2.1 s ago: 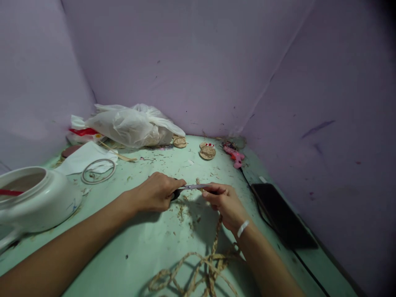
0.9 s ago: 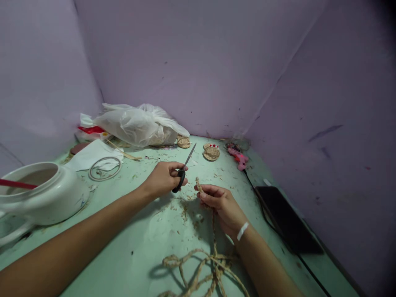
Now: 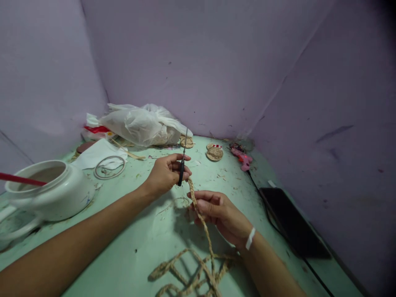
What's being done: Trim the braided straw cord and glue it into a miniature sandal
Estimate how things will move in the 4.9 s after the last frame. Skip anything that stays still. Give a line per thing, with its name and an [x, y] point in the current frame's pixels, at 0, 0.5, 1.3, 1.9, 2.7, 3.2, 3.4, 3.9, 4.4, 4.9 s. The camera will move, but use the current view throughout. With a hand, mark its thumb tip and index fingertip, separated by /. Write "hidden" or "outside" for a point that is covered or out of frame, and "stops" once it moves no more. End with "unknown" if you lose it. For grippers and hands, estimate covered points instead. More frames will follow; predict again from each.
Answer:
black-handled scissors: [183, 162] [177, 163] [171, 159] [157, 152] [153, 154] [150, 156] [151, 159] stops
braided straw cord: [210, 257] [210, 261] [207, 256] [201, 225] [199, 222] [201, 220] [198, 222] [204, 220] [189, 215] [162, 244]
left hand: [192, 176]/[189, 160] [188, 169]/[183, 157] [184, 165]/[177, 154] [167, 156]/[162, 148] unknown
right hand: [197, 201]/[190, 199] [193, 216]/[188, 196] [191, 218]/[187, 205] [195, 213]/[189, 200] [195, 203]/[196, 193] [196, 195]/[196, 188] [192, 199]/[192, 190] [205, 184]/[200, 188] [206, 184]/[194, 192] [230, 181]/[220, 173]

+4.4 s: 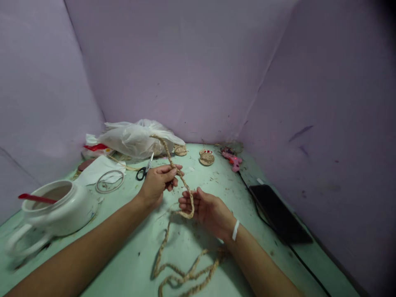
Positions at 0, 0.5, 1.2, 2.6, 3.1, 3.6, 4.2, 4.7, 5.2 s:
braided straw cord: [183, 214] [161, 243] [218, 260] [166, 141] [173, 133] [172, 154] [172, 168] stops
left hand: [180, 169]/[181, 168] [150, 151]/[152, 150] [224, 282]/[210, 256] [137, 146]/[136, 144] [152, 157]/[154, 152] [202, 181]/[212, 203] [152, 121]/[155, 122] [172, 139]/[168, 134] [192, 190]/[203, 183]
right hand: [195, 187]/[186, 194] [214, 182]/[206, 176] [242, 171]/[247, 167] unknown

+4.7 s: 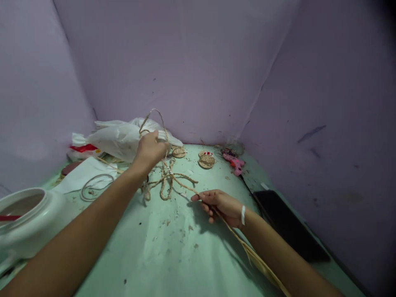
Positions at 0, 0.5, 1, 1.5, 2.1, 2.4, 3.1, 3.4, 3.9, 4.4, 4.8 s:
braided straw cord: [167, 177] [169, 176] [162, 171] [163, 175] [162, 187] [163, 186] [162, 188] [163, 189] [162, 184] stops
left hand: [168, 141]/[164, 135] [191, 200]/[203, 192] [177, 177]/[179, 174] [186, 191]/[183, 198] [194, 202]/[193, 211] [195, 205]/[194, 213] [206, 212]/[201, 226] [207, 212]/[204, 225] [200, 195]/[195, 206] [199, 205]/[200, 205] [201, 203]/[195, 207]
right hand: [199, 197]/[192, 200] [200, 210]/[192, 214] [202, 218]/[200, 218] [211, 190]/[212, 188] [210, 192]/[210, 190] [211, 189]/[210, 191] [215, 185]/[216, 190] [216, 183]/[217, 189] [213, 193]/[210, 185] [215, 186]/[215, 190] [216, 184]/[219, 190]

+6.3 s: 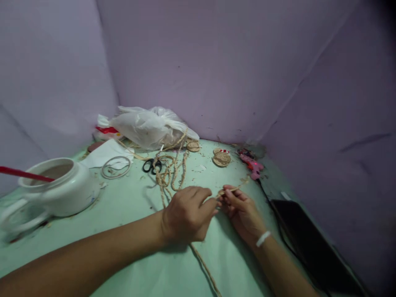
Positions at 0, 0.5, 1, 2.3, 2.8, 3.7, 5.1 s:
black-handled scissors: [154, 162] [157, 160] hidden [214, 188] [214, 197] [214, 196] [193, 169]
braided straw cord: [172, 177] [175, 192] [176, 192] [185, 168] [181, 171] [180, 171] [194, 194]
left hand: [211, 204]/[210, 203] [153, 162]/[150, 164] unknown
right hand: [226, 191]/[225, 187] [234, 186]/[233, 182] [234, 186]/[233, 184] [238, 185]/[238, 186] [235, 192]/[238, 191] [230, 195]/[236, 194] [226, 196]/[232, 195]

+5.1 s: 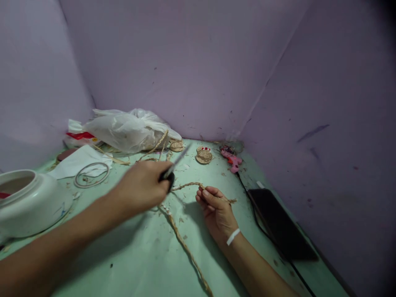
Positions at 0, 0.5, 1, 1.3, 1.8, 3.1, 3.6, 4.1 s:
black-handled scissors: [171, 169] [141, 169] [111, 170] [111, 170] [111, 170] [111, 170] [109, 166] [107, 163]
braided straw cord: [173, 194] [156, 193] [156, 194] [155, 180] [157, 180] [155, 182] [154, 189] [152, 192]
right hand: [203, 192]/[209, 190] [203, 190]/[209, 188] [206, 186]/[209, 183] [215, 178]/[214, 181] [220, 174]/[217, 183] [193, 193]/[193, 189] [198, 189]/[198, 185] [198, 192]/[195, 187]

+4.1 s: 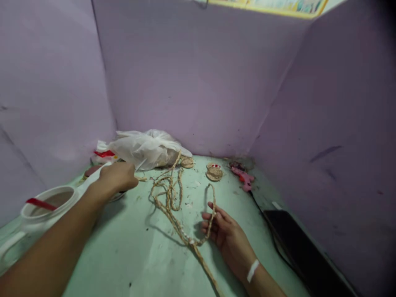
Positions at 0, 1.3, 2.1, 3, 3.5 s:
black-handled scissors: [133, 181] [206, 213] [202, 216] hidden hidden
braided straw cord: [171, 210] [181, 191] [180, 192] [179, 214] [179, 214]
left hand: [141, 181]/[134, 179] [195, 227]/[207, 211] [188, 224]/[203, 214] unknown
right hand: [216, 214]/[212, 208] [218, 220]/[217, 211] [216, 222]/[215, 217] stops

